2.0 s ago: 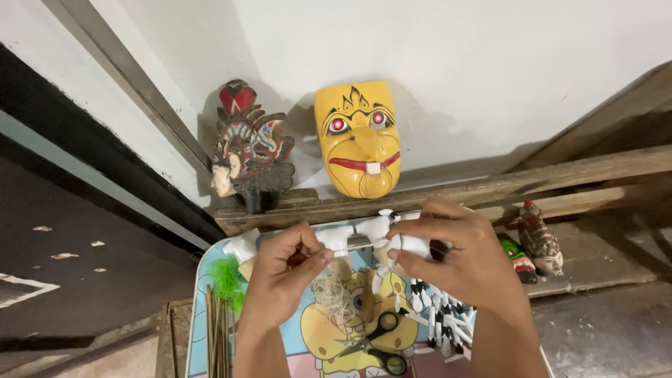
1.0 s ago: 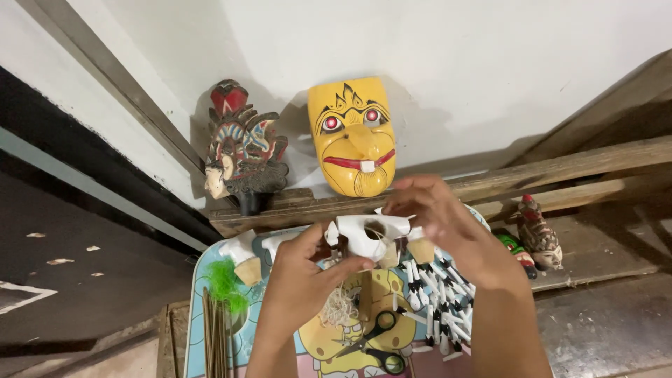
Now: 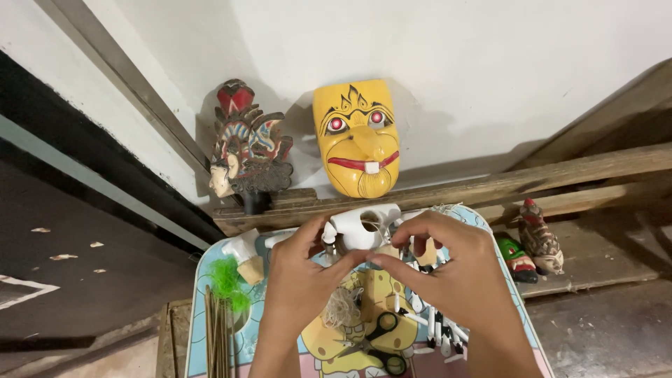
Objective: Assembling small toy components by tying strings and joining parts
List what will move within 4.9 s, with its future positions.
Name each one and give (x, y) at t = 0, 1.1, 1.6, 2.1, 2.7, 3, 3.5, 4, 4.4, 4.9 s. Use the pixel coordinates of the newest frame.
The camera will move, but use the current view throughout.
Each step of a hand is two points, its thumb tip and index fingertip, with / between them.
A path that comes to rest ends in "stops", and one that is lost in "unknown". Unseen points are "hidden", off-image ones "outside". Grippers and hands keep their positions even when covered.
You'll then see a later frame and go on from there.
white wooden puppet torso with arms: (362, 229) (361, 228) (352, 228) (356, 230) (357, 236) (356, 251) (385, 290) stops
thin cream string: (376, 228) (379, 228) (361, 223) (371, 229) (380, 235) (379, 237) (381, 246) (382, 253) (385, 259) hidden
left hand: (366, 250)/(349, 223) (367, 253)/(349, 214) (357, 250)/(336, 217) (361, 253)/(338, 222) (366, 258)/(346, 223) (369, 266)/(353, 235) (391, 292)/(380, 277) (381, 295)/(387, 266) (384, 300)/(384, 279) (390, 258)/(386, 256)
right hand: (374, 259)/(394, 245) (398, 239)/(395, 234) (515, 190)/(520, 178) (416, 220)/(410, 214) (387, 272)/(384, 235) (395, 244)/(387, 236) (408, 268)/(398, 261) (403, 266)/(392, 262) (394, 263)/(391, 257) (389, 251)/(390, 243)

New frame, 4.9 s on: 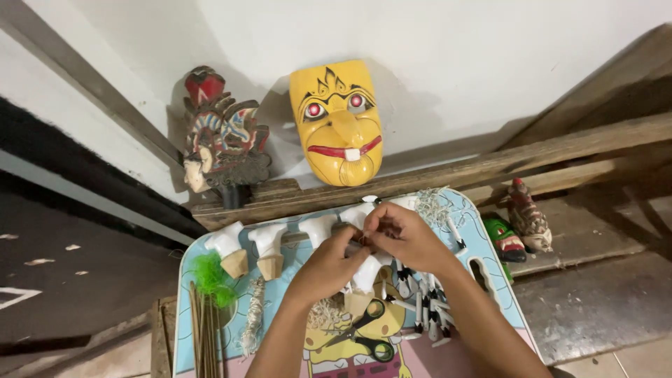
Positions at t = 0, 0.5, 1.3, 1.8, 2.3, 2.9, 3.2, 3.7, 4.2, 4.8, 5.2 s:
white wooden puppet torso with arms: (363, 277) (361, 272) (357, 267) (359, 263) stops
thin cream string: hidden hidden (362, 237) (363, 235) (366, 231) (372, 225) (372, 227) (369, 223) (375, 220) (376, 227) (375, 230)
left hand: (371, 246)/(368, 244) (364, 245)/(369, 240) (359, 242)/(364, 240) (361, 244)/(365, 243) (369, 239)/(360, 229) (367, 238)/(367, 230) (368, 237)/(369, 232) (371, 238)/(374, 223) (366, 227)/(371, 218) (368, 232)/(368, 228) (367, 233)/(367, 229)
right hand: (371, 238)/(371, 230) (383, 225)/(374, 232) (377, 223)/(367, 207) (375, 226)/(369, 229) (376, 221)/(370, 223) (385, 214)/(380, 213) (382, 216)/(378, 215) (382, 218)/(376, 213) (387, 220)/(380, 213) (394, 224)/(386, 227) (392, 224)/(383, 235)

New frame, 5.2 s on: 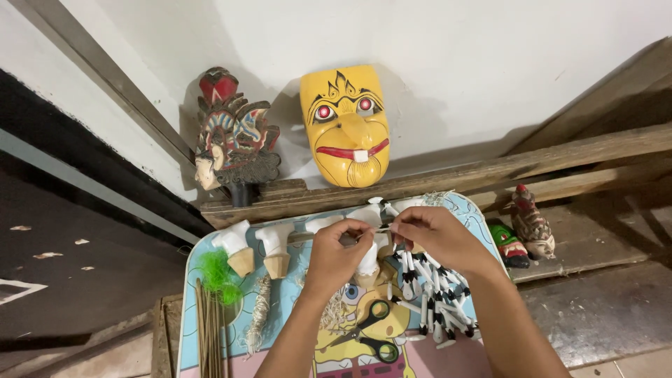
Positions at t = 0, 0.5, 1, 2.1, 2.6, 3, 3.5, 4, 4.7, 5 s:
thin cream string: (382, 231) (379, 231) (371, 225) (369, 219) (374, 220) (371, 220) (368, 219) (366, 220) (374, 223) (371, 224)
left hand: (374, 233)/(374, 230) (368, 232)/(375, 231) (364, 227)/(374, 224) (368, 223)/(372, 216) (371, 227)/(375, 221) (366, 225)/(371, 220) (360, 222)/(370, 220) (363, 221)/(371, 223) (374, 231)/(374, 222) (372, 230)/(373, 225)
right hand: (399, 225)/(390, 236) (386, 229)/(382, 231) (376, 230)/(372, 226) (376, 221)/(374, 216) (379, 218)/(374, 215) (376, 223)/(367, 221) (377, 223)/(368, 219) stops

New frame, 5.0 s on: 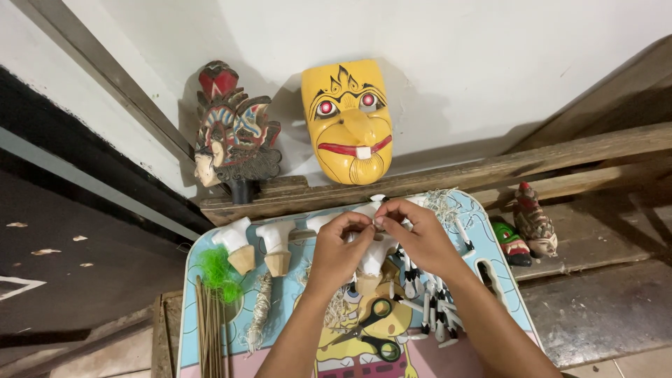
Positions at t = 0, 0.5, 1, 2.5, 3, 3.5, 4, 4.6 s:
right hand: (381, 220)/(374, 215) (382, 219)/(375, 216) (380, 226)/(375, 212) (388, 225)/(385, 221) (390, 231)/(386, 219) (386, 231)/(380, 226) (385, 232)/(380, 226) (392, 227)/(389, 224)

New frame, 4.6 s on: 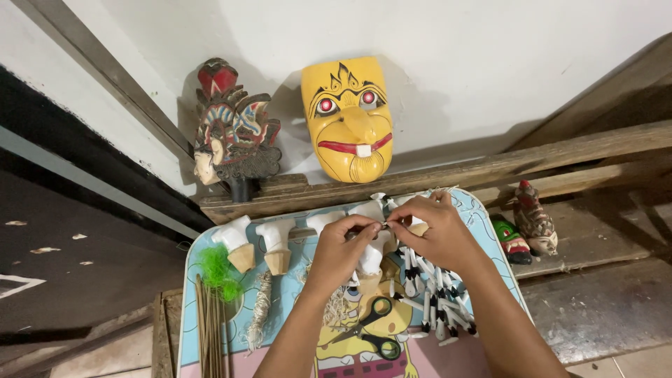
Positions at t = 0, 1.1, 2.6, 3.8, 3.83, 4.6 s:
left hand: (375, 226)/(382, 223) (373, 227)/(382, 226) (378, 229)/(382, 229) (362, 268)/(371, 221) (361, 267)/(369, 221) (366, 257)/(368, 261)
right hand: (392, 225)/(389, 222) (386, 233)/(380, 219) (398, 226)/(395, 224) (370, 262)/(368, 235) (370, 262)/(368, 237) (373, 268)/(365, 246)

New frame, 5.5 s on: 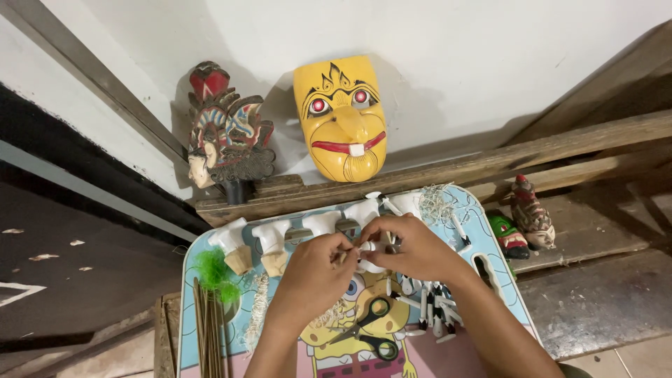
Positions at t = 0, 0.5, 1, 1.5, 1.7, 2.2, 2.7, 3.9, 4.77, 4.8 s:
white wooden puppet torso with arms: (373, 258) (376, 258) (377, 256) (375, 256) (370, 258) (372, 278) (371, 276) stops
black and green scissors: (361, 329) (361, 329) (361, 329) (361, 329) (361, 329) (361, 329) (361, 329) (404, 320) (394, 282) (394, 280)
left hand: (358, 252)/(352, 270) (346, 251)/(346, 266) (338, 251)/(322, 272) (348, 254)/(331, 274) (356, 256)/(351, 267) (358, 250)/(363, 259) (355, 249)/(362, 250) (352, 249)/(357, 251) (356, 250)/(361, 258) (356, 250)/(361, 258)
right hand: (367, 255)/(360, 247) (370, 251)/(370, 242) (373, 249)/(371, 241) (375, 253)/(364, 242) (369, 256)/(357, 246) (394, 268)/(389, 243) (399, 320)/(367, 305) (425, 338)/(410, 324) (425, 284)/(382, 308) (425, 282)/(382, 307)

